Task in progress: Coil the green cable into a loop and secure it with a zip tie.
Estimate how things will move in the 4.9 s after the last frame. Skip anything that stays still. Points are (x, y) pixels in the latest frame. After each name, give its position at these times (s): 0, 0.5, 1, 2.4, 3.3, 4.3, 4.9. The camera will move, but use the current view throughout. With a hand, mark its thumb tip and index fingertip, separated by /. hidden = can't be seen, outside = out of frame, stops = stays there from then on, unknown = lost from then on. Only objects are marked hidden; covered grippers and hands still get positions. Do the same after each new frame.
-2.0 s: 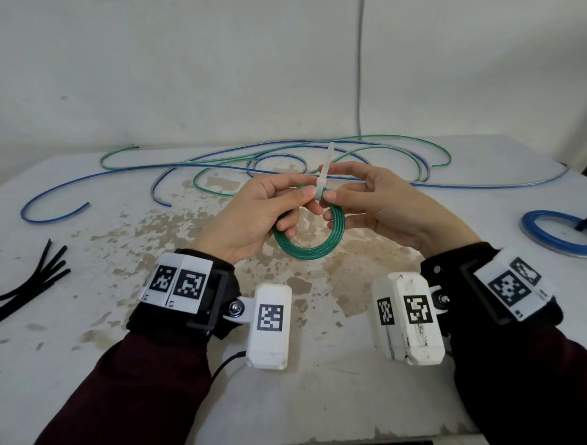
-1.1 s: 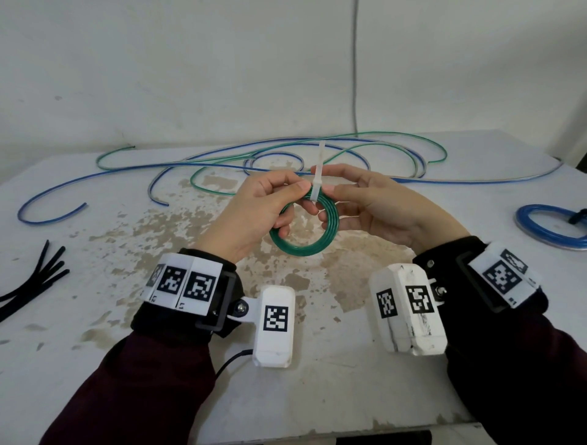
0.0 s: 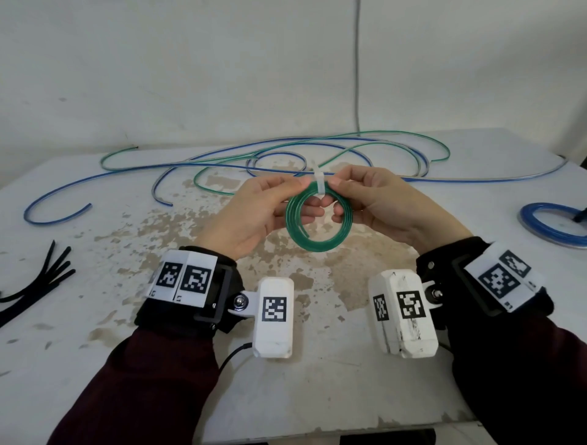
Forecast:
green coiled cable: (318, 217) (314, 225) (307, 232) (305, 238) (314, 232) (309, 237) (317, 216)
white zip tie: (319, 178) (316, 186) (318, 194) (331, 180) (341, 171) (333, 172) (329, 169)
left hand: (309, 184)/(316, 190) (304, 193)/(310, 200) (312, 192)/(315, 200) (324, 196)/(324, 210) (318, 195)/(328, 204) (324, 198)/(326, 209) (311, 182)/(322, 178)
right hand: (328, 182)/(328, 189) (321, 188)/(316, 201) (319, 179)/(314, 196) (316, 181)/(333, 190) (328, 173)/(341, 184) (319, 179)/(334, 189) (326, 176)/(319, 170)

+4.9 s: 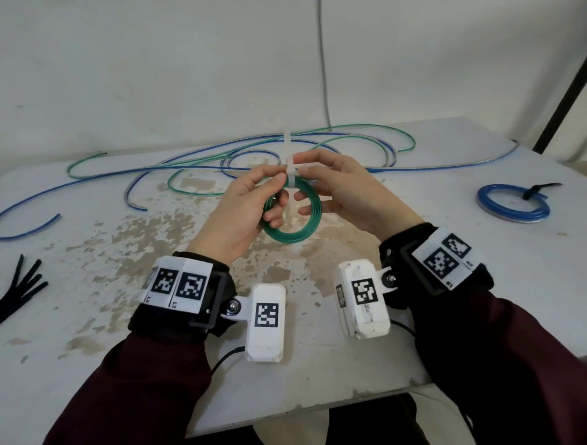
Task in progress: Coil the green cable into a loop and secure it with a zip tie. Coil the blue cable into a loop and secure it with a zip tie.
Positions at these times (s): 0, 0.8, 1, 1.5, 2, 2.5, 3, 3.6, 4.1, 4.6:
green coiled cable: (291, 210) (498, 194) (503, 195) (527, 198) stops
white zip tie: (290, 163) hidden hidden hidden hidden hidden hidden (544, 189) stops
long blue cable: (220, 168) (220, 168) (220, 168) (220, 168) (211, 160) (197, 143) (293, 117) (283, 143) (245, 138) (252, 147)
left hand: (281, 178)/(292, 174) (337, 181)/(343, 184) (340, 182)/(346, 185) (332, 185)/(339, 187) (187, 190)/(192, 190) (175, 193)/(178, 193) (128, 182)/(136, 173) (249, 185)/(232, 212) (273, 194)/(277, 212) (237, 171)/(259, 179)
right hand: (295, 171)/(288, 165) (531, 182)/(511, 172) (515, 173)/(508, 174) (464, 153)/(460, 149) (213, 174)/(214, 164) (212, 151)/(215, 157) (302, 117)/(307, 134) (298, 159)/(296, 146) (244, 173)/(251, 142) (367, 171)/(385, 165)

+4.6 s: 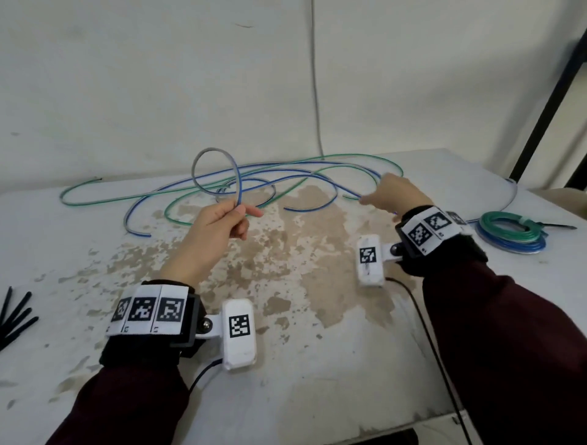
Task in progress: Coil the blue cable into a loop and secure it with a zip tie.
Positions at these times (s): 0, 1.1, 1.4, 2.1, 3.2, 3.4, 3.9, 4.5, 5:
long blue cable: (257, 184) (228, 178) (250, 175) (257, 188) (256, 164) (250, 164) (263, 154) (277, 212) (260, 233)
left hand: (238, 203)/(260, 211) (206, 186)/(205, 215) (222, 184)/(209, 218) (226, 190)/(233, 194) (221, 171)/(245, 184) (218, 173)/(242, 186) (243, 176)/(259, 184) (238, 173)/(263, 194) (256, 198)/(262, 226)
right hand: (361, 201)/(378, 195) (293, 214)/(305, 211) (295, 209)/(300, 184) (272, 177)/(276, 197) (274, 161)/(249, 182) (279, 158)/(249, 182) (289, 143)/(275, 172) (268, 174)/(272, 197) (260, 201)/(253, 207)

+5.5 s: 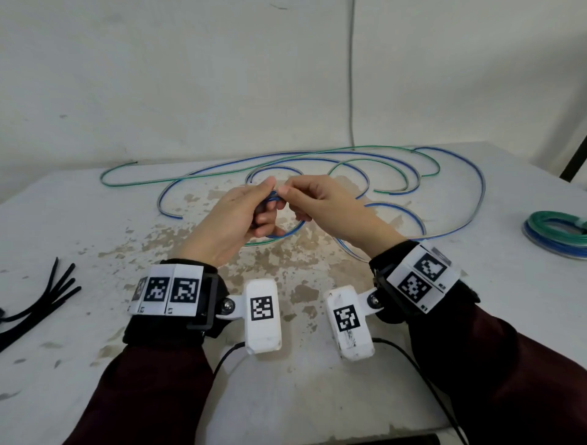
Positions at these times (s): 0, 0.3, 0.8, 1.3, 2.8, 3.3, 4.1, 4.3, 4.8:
long blue cable: (283, 215) (283, 201) (289, 194) (291, 205) (273, 190) (282, 198) (285, 211) (285, 207) (295, 212)
left hand: (275, 176)/(277, 208) (265, 172)/(273, 195) (267, 172)/(283, 197) (270, 175)/(275, 200) (246, 162)/(254, 183) (262, 162)/(264, 192) (275, 172)/(278, 204) (266, 174)/(276, 203) (282, 172)/(285, 211)
right hand: (278, 186)/(282, 210) (299, 173)/(290, 195) (299, 166)/(301, 196) (293, 168)/(288, 192) (302, 174)/(287, 194) (300, 169)/(282, 187) (297, 179)/(286, 192) (298, 178)/(288, 201) (297, 172)/(300, 203)

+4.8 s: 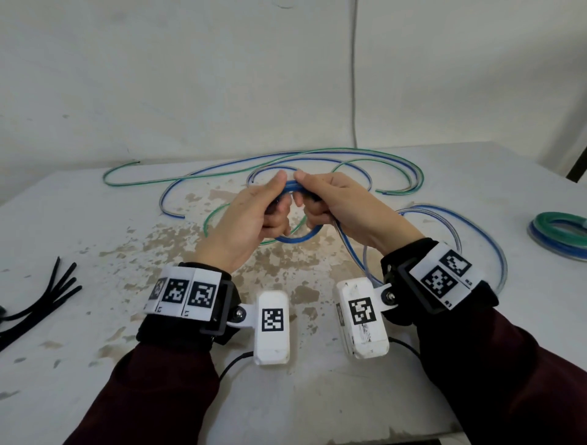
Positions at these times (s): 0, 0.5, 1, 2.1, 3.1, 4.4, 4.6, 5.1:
long blue cable: (295, 212) (288, 208) (262, 177) (267, 162) (285, 193) (305, 209) (314, 208) (313, 202)
left hand: (282, 172)/(285, 211) (273, 168)/(261, 201) (223, 144)/(231, 182) (226, 109)/(227, 160) (286, 144)/(255, 181) (283, 173)/(289, 204) (290, 176)/(295, 211) (284, 173)/(295, 199)
right hand: (297, 172)/(300, 204) (292, 183)/(290, 204) (336, 167)/(334, 174) outside/(380, 3) (328, 146)/(324, 143) (323, 176)/(310, 209) (328, 168)/(333, 200) (332, 166)/(326, 199)

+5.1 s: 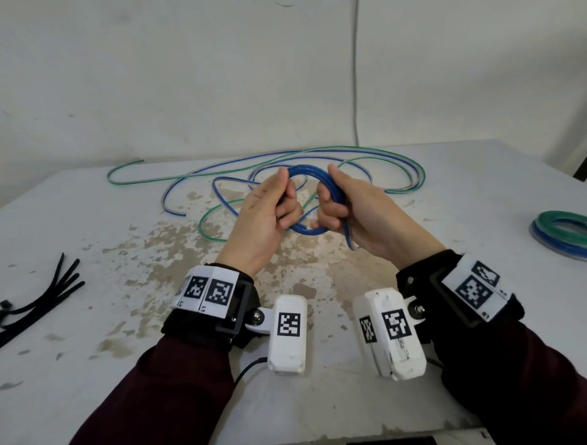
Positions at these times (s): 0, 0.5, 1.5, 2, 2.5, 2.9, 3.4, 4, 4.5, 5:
long blue cable: (310, 200) (305, 200) (297, 196) (303, 191) (290, 195) (301, 192) (298, 190) (315, 214) (299, 197) (320, 234)
left hand: (282, 171)/(292, 197) (277, 164)/(293, 194) (267, 163)/(270, 195) (265, 165)/(275, 197) (252, 166)/(266, 194) (268, 165)/(276, 196) (261, 164)/(274, 190) (297, 182)/(301, 206) (273, 169)/(286, 189) (312, 191)/(310, 220)
right hand: (329, 164)/(323, 197) (327, 166)/(313, 201) (313, 182)/(303, 206) (333, 167)/(309, 198) (321, 175)/(299, 204) (330, 165)/(308, 194) (327, 171)/(301, 204) (326, 174)/(320, 205) (322, 179)/(301, 202) (318, 194)/(318, 223)

